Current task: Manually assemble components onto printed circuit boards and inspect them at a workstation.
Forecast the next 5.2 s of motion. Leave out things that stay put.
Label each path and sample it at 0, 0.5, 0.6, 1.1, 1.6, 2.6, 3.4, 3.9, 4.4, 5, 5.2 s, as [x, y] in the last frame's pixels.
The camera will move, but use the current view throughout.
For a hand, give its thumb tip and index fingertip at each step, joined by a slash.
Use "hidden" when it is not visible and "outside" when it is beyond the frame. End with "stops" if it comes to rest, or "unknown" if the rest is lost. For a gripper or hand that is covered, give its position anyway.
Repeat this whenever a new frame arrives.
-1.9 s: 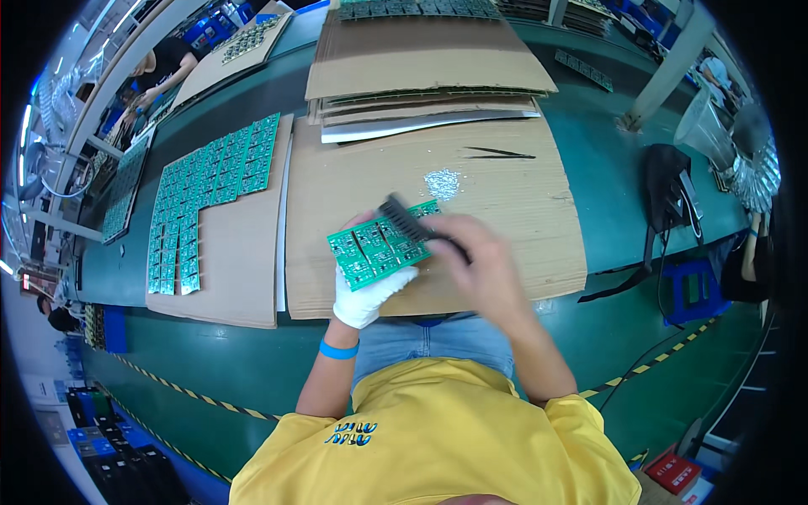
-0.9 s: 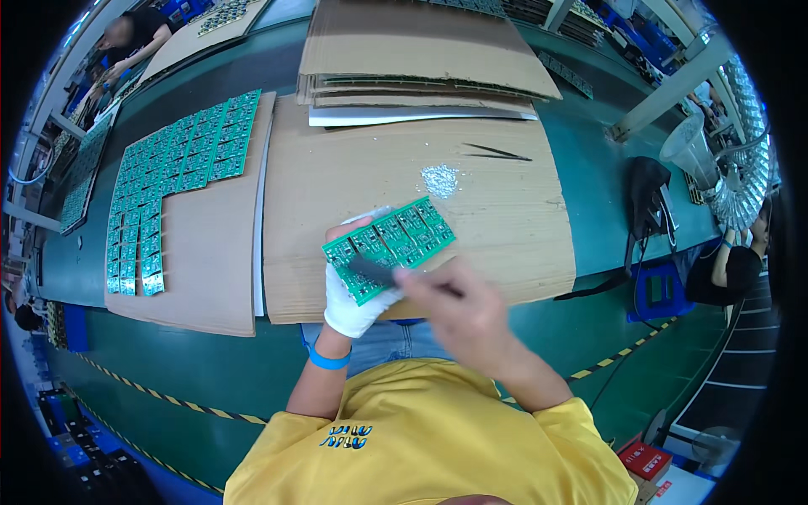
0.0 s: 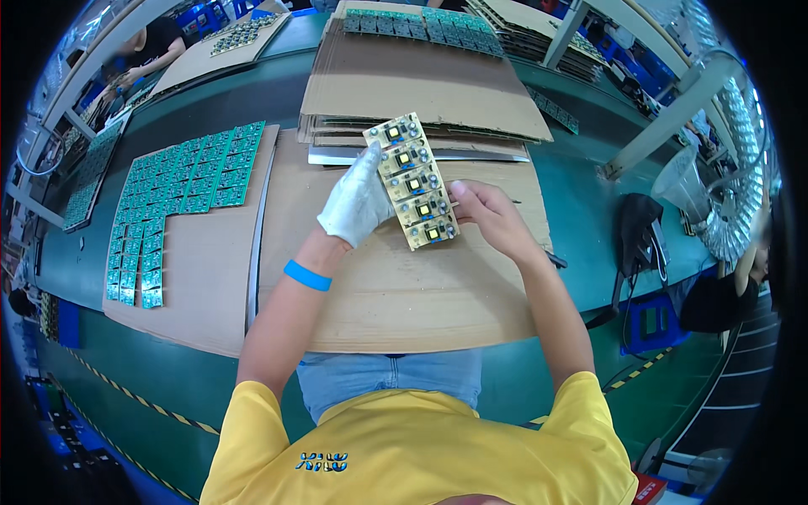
black cleaning brush: [545, 254] [545, 254] [545, 254] [545, 254] [545, 254] [545, 254] [526, 238] [434, 273] [372, 305] [410, 295] [505, 249]
green and tan circuit board panel: [412, 182] [406, 183] [406, 182] [415, 168] [472, 61] stops
green and tan circuit board panel: [554, 111] [554, 111] [554, 111] [554, 111] [539, 117] [476, 144] [339, 263] [367, 279] [386, 284] [380, 277] [373, 282]
left hand: [382, 145]/[405, 138] [371, 156]/[400, 149] [372, 156]/[400, 148] [373, 156]/[391, 143] [390, 170]/[413, 175] [427, 229]/[429, 180] [331, 283]/[316, 229] [398, 316]/[360, 250] [402, 319]/[365, 257] [397, 319]/[358, 256] [373, 305]/[345, 253]
right hand: [451, 197]/[439, 192] [442, 206]/[431, 196] [442, 206]/[431, 195] [459, 204]/[452, 186] [509, 80]/[503, 69] [503, 177]/[516, 126] [490, 238]/[494, 222] [426, 276]/[429, 258] [420, 280]/[422, 281] [443, 287]/[443, 284] [510, 252]/[513, 243]

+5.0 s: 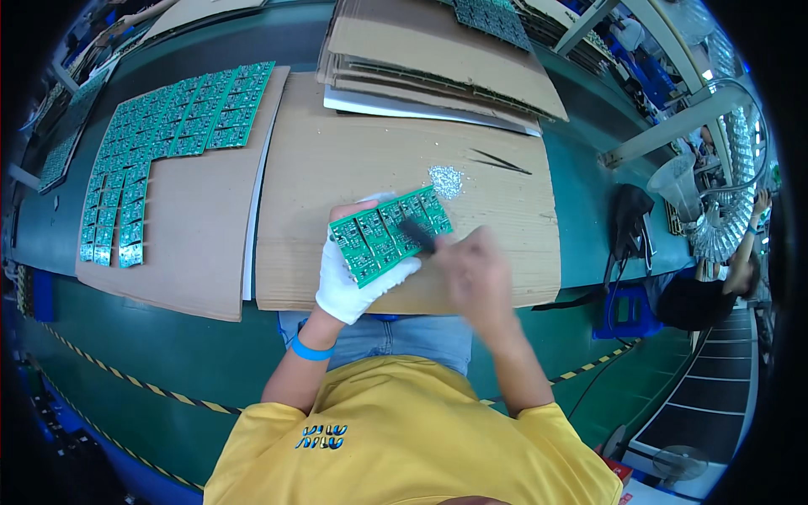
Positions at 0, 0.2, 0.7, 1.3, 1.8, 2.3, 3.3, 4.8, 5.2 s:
black cleaning brush: [439, 251] [527, 217] [516, 208] [516, 208] [516, 208] [516, 208] [516, 208] [478, 247] [466, 240]
black tweezers: [502, 163] [502, 163] [502, 163] [519, 155] stops
green and tan circuit board panel: [390, 235] [385, 241] [388, 209] [386, 211] [386, 211] [399, 194] hidden hidden hidden
green and tan circuit board panel: [133, 217] [133, 217] [133, 217] [133, 217] [133, 217] [133, 217] [133, 217] [412, 246] [409, 255]
left hand: [418, 277]/[382, 207] [397, 260]/[368, 203] [360, 193]/[367, 176] [356, 194]/[365, 175] [355, 194]/[365, 175] [355, 207]/[363, 186] [162, 254]/[124, 260] [443, 282]/[403, 209] [438, 282]/[404, 219]
right hand: [460, 249]/[462, 245] [522, 222]/[526, 214] [512, 173]/[514, 159] [506, 152]/[511, 145] [504, 153]/[507, 147] [446, 203]/[440, 173] [536, 144]/[541, 140] [471, 252]/[466, 232] [463, 248]/[450, 228]

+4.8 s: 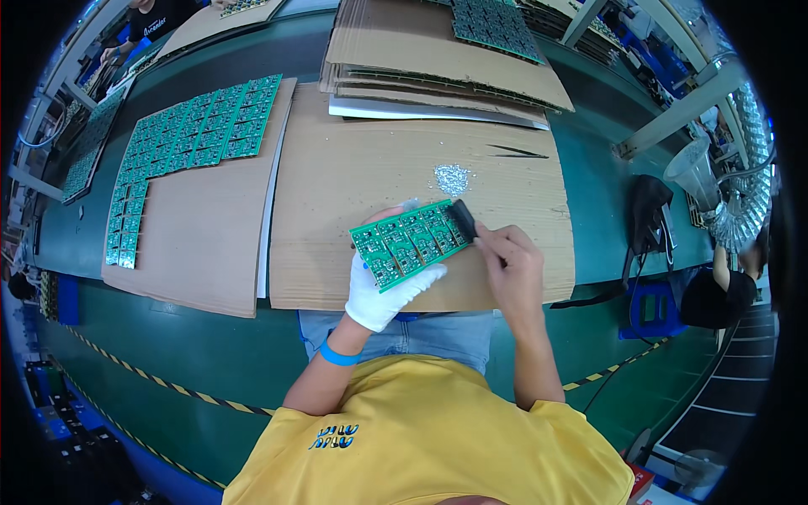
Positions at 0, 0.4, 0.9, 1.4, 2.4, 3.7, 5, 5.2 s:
black cleaning brush: [480, 242] [466, 237] [460, 236] [430, 266] [533, 224] stops
green and tan circuit board panel: [410, 244] [408, 253] [407, 251] [407, 249] [386, 241] [398, 224] [498, 53] [501, 49]
left hand: [445, 279]/[404, 209] [440, 279]/[403, 218] [437, 281]/[400, 219] [435, 279]/[396, 218] [388, 250]/[375, 207] [329, 227]/[376, 203] [395, 248]/[412, 243] [397, 252]/[414, 248]
right hand: [476, 248]/[469, 228] [466, 244]/[451, 225] [449, 248]/[432, 230] [443, 268]/[430, 257] [454, 267]/[456, 228] [461, 252]/[456, 226] [492, 69]/[497, 41] [496, 64]/[498, 40]

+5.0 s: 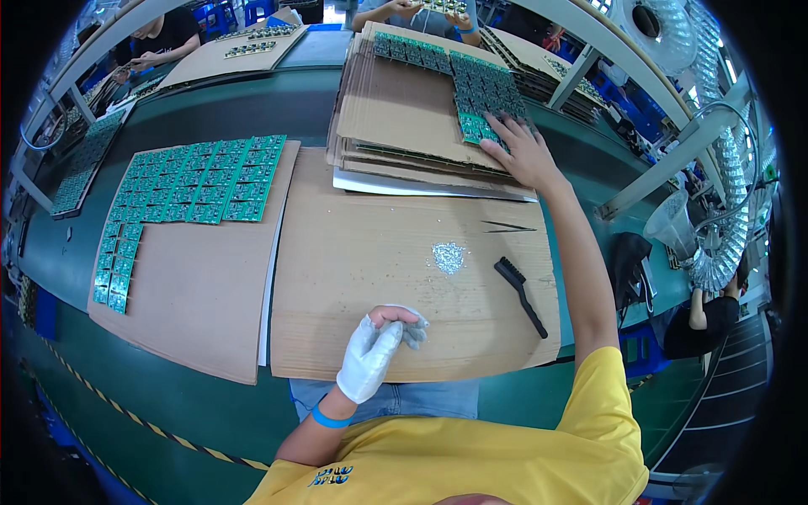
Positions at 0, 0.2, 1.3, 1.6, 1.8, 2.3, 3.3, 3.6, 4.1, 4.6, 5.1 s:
black cleaning brush: [521, 293] [521, 293] [521, 293] [521, 293] [521, 293] [522, 290] [455, 316] [446, 324] [392, 347] [460, 313] [483, 309]
green and tan circuit board panel: [497, 130] [499, 124] [518, 132] stops
green and tan circuit board panel: [124, 269] [124, 269] [124, 269] [124, 269] [124, 269] [137, 257] [397, 321] stops
left hand: [397, 324]/[413, 318] [399, 327]/[415, 323] outside [531, 490]/[551, 462] [183, 280]/[154, 266] [148, 287]/[118, 287] [422, 362]/[373, 282] [429, 356]/[385, 287] [420, 350]/[386, 295] [418, 341]/[393, 297] [424, 354]/[387, 294]
right hand: [489, 143]/[494, 113] [492, 137]/[495, 111] [515, 145]/[515, 116] [514, 181]/[512, 151] [524, 239]/[526, 231] [511, 291]/[519, 282] [455, 316]/[454, 299] [445, 331]/[438, 313] [450, 331]/[427, 307] [471, 321]/[456, 296] [480, 309]/[473, 293]

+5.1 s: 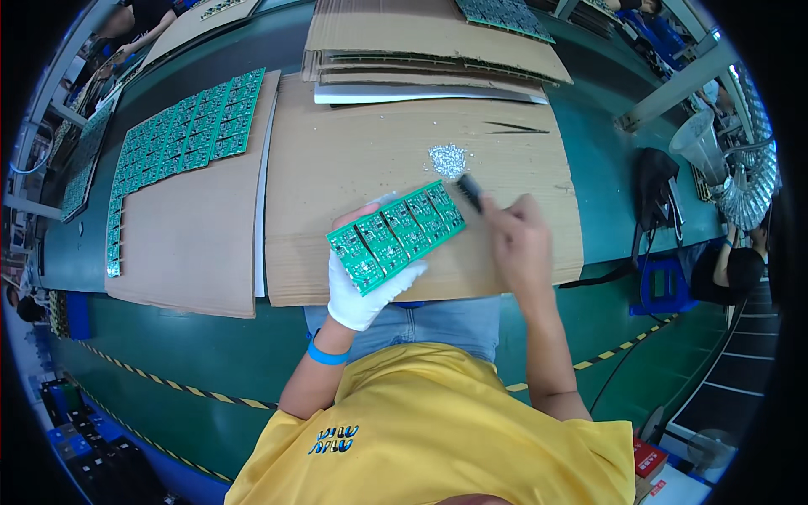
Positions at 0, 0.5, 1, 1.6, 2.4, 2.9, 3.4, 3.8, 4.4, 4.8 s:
black cleaning brush: [491, 217] [534, 197] stops
green and tan circuit board panel: [395, 236] [392, 235] [402, 203] [402, 203] [392, 3] outside outside outside stops
left hand: [424, 270]/[375, 204] [383, 233]/[366, 204] [380, 222]/[373, 203] [382, 223]/[374, 203] [390, 239]/[383, 213] [405, 257]/[402, 229] [411, 268]/[409, 237] [409, 269]/[411, 238] [409, 253]/[408, 229] [415, 242]/[409, 221]
right hand: [488, 218]/[478, 200] [444, 252]/[442, 210] [449, 233]/[450, 207] [451, 233]/[449, 206] [440, 14]/outside [407, 1]/outside outside outside [484, 20]/[497, 11] [281, 115]/[269, 78]

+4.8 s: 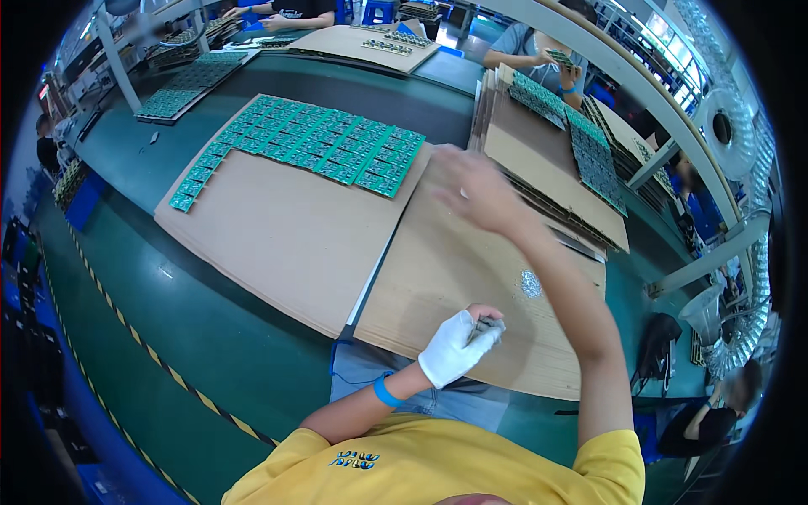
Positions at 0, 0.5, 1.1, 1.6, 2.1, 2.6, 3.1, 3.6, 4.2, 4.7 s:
black cleaning brush: [580, 331] [580, 331] [580, 331] [510, 337] [550, 333] [497, 345] [569, 332] [582, 328] stops
green and tan circuit board panel: [391, 162] [462, 169] [485, 324] [486, 328] [491, 328] [489, 325] [491, 321] [481, 315] [495, 297] [495, 296]
left hand: [494, 334]/[497, 317] [488, 325]/[481, 297] [494, 344]/[478, 292] [499, 360]/[491, 295] [498, 358]/[491, 301] [499, 358]/[488, 298] [501, 359]/[491, 295] [483, 321]/[473, 289] [479, 311]/[478, 287] [479, 312]/[481, 289]
right hand: [441, 187]/[444, 152] [495, 178]/[477, 176] [503, 356]/[526, 328] [520, 342]/[522, 323] [528, 337]/[532, 322] [507, 358]/[506, 341] [563, 335]/[564, 331] [514, 343]/[523, 319] [523, 333]/[526, 313] [523, 334]/[526, 314]

